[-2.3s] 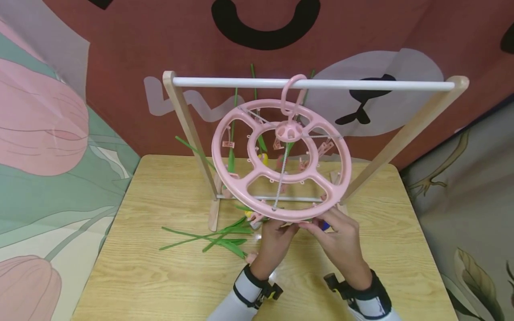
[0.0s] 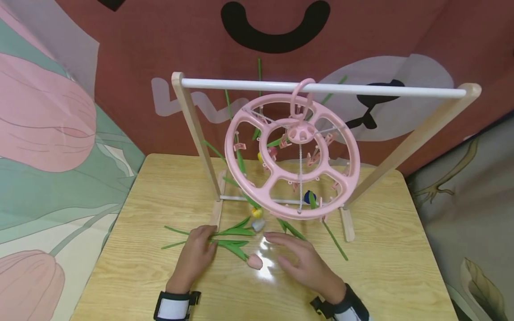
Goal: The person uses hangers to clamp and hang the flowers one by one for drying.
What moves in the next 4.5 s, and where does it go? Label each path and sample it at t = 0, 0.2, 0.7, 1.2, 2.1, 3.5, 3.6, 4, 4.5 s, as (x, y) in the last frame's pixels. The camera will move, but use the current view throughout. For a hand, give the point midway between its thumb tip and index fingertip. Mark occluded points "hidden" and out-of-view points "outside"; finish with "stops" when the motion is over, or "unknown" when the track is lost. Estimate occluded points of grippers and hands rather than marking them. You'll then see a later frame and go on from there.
pale pink tulip: (220, 243) (220, 243) (219, 243) (217, 243) (218, 238) (236, 224) (236, 223) (243, 228) (245, 231)
left hand: (218, 236) (210, 239) (201, 239) (200, 240) (201, 239) (241, 227) (245, 227) (254, 230) (254, 235)
right hand: (273, 248) (259, 243) (247, 235) (240, 240) (243, 239) (260, 238) (261, 238) (264, 242) (309, 243)

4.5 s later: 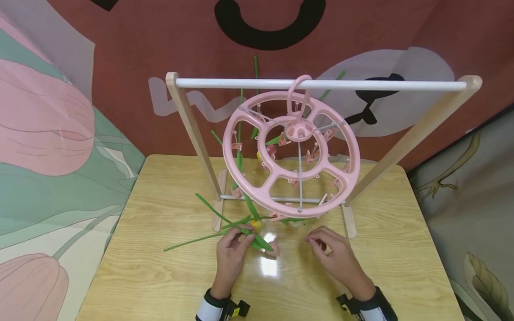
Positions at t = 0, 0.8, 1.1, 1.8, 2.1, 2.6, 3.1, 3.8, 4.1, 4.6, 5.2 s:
pale pink tulip: (245, 231) (258, 243) (263, 245) (267, 246) (268, 255) (272, 251) (283, 236) (266, 231) (261, 224) (266, 220) (296, 224)
left hand: (255, 234) (268, 245) (273, 246) (279, 249) (283, 252) (293, 254) (299, 238) (303, 231) (303, 228) (300, 227) (270, 237)
right hand: (310, 241) (346, 172) (346, 173) (339, 185) (338, 197) (332, 212) (322, 226) (305, 231) (305, 231) (304, 225) (314, 228)

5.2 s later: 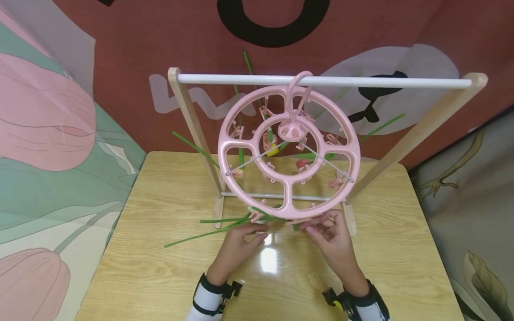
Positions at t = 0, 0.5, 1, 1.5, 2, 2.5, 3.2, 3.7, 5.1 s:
pale blue tulip: (224, 229) (224, 229) (224, 229) (224, 230) (225, 233) (229, 233) (239, 228) (244, 226) (263, 246)
left hand: (270, 234) (240, 231) (213, 234) (204, 239) (202, 239) (205, 236) (233, 239) (258, 233) (272, 247)
right hand: (314, 225) (300, 242) (268, 244) (252, 233) (247, 228) (251, 231) (262, 237) (266, 240) (349, 170)

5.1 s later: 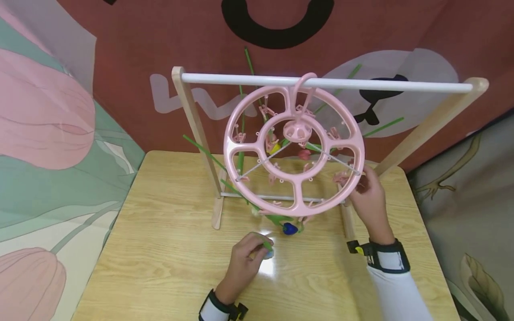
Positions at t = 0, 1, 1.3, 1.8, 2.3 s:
pale blue tulip: (265, 246) (274, 254) (280, 247) (287, 236) (293, 232)
left hand: (272, 248) (284, 254) (287, 249) (295, 237) (300, 225)
right hand: (350, 171) (347, 197) (338, 209) (324, 221) (311, 221)

